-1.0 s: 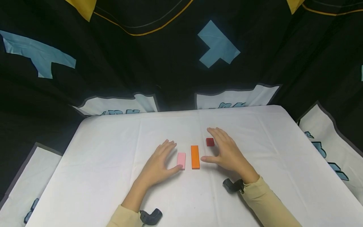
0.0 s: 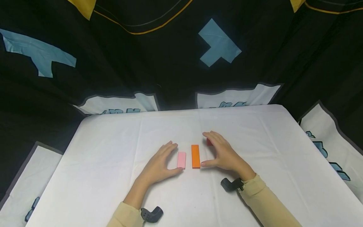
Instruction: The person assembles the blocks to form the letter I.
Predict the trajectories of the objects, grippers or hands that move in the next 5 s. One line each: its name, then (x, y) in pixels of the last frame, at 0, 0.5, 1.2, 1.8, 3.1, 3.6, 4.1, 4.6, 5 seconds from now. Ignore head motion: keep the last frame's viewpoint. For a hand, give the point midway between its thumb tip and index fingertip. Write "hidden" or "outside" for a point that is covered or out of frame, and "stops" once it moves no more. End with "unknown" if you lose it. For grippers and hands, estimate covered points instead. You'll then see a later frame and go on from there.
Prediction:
long orange block: (196, 156) (196, 156) (196, 156) (196, 156) (196, 156) (197, 157) (201, 158) (203, 161) (204, 166)
right hand: (197, 149) (194, 151) (190, 154) (191, 156) (191, 157) (192, 157) (195, 157) (198, 161) (199, 166)

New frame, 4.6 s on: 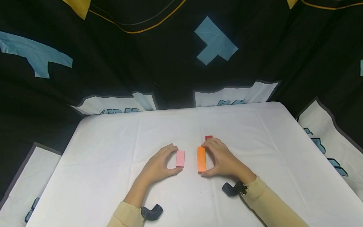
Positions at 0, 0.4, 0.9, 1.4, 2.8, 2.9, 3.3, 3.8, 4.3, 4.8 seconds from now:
long orange block: (201, 160) (203, 164) (204, 169) (206, 173) (209, 186) stops
right hand: (196, 160) (198, 164) (199, 169) (200, 173) (203, 185) (203, 186) stops

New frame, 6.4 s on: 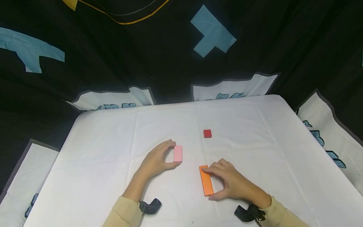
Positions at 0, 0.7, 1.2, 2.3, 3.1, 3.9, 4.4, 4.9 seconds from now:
pink block: (178, 154) (178, 154) (178, 154) (178, 154) (178, 154) (183, 151) (192, 151) (196, 153)

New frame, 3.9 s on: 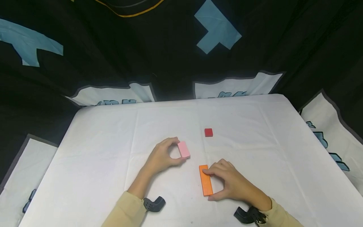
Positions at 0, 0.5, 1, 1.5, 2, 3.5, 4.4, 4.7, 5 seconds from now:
pink block: (184, 150) (193, 150) (197, 152) (197, 153) (198, 155) (202, 156) stops
left hand: (178, 150) (187, 152) (190, 153) (191, 153) (192, 154) (194, 156) (194, 156) unknown

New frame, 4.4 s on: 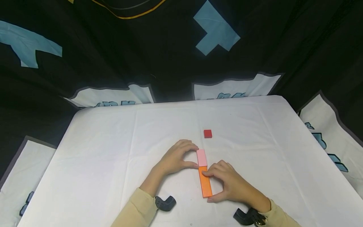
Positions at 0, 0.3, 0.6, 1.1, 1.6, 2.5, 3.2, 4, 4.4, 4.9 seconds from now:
right hand: (199, 187) (200, 187) (199, 187) (200, 186) (202, 175) (201, 171) (197, 168) stops

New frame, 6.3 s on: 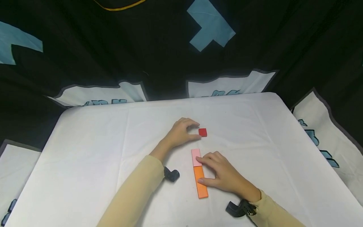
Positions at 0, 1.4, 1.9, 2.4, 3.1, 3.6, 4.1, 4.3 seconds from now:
small red cube: (202, 132) (199, 131) (193, 131) (193, 132) (193, 133) (193, 137) (194, 140) (194, 140)
left hand: (195, 131) (194, 131) (189, 131) (189, 132) (188, 133) (189, 137) (189, 140) (189, 140)

